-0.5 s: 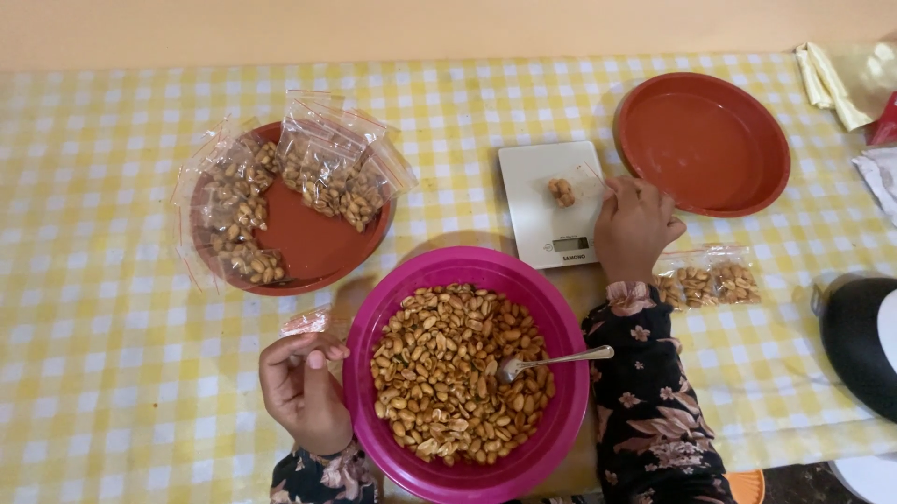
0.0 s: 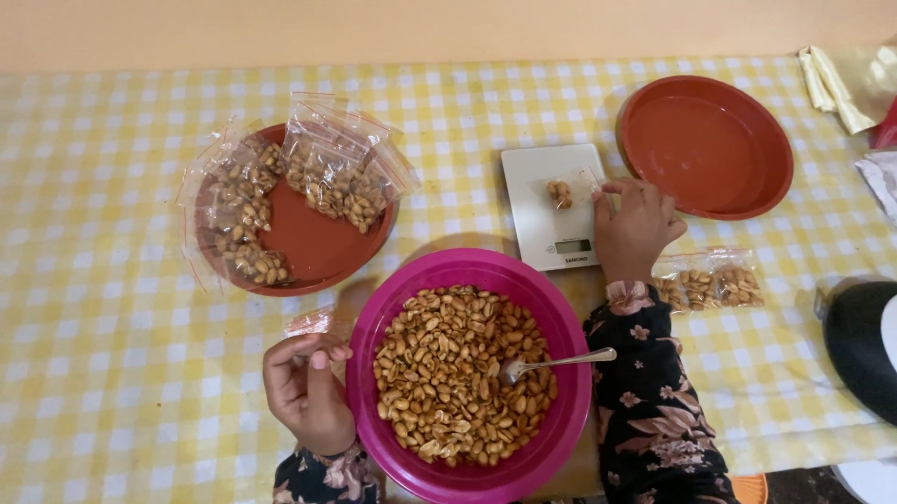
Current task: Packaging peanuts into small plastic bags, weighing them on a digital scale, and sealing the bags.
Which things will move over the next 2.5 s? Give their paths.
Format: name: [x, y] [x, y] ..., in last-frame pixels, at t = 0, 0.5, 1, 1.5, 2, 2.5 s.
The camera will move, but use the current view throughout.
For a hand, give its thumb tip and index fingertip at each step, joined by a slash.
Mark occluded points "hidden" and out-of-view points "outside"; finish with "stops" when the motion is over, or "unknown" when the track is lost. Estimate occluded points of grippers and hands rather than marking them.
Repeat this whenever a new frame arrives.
small clear bag of peanuts: [569, 192] [588, 213] [451, 375] [447, 379] [434, 387] [435, 387]
left hand: [320, 352]/[315, 343] [321, 363]/[320, 354] [459, 423]/[457, 387] [446, 402]/[452, 394] [458, 412]/[453, 413] [465, 412]/[463, 417]
right hand: [600, 194]/[605, 193] [601, 215]/[599, 223] [473, 409]/[481, 399] [452, 425]/[468, 413] [453, 428]/[462, 406] [471, 412]/[470, 404]

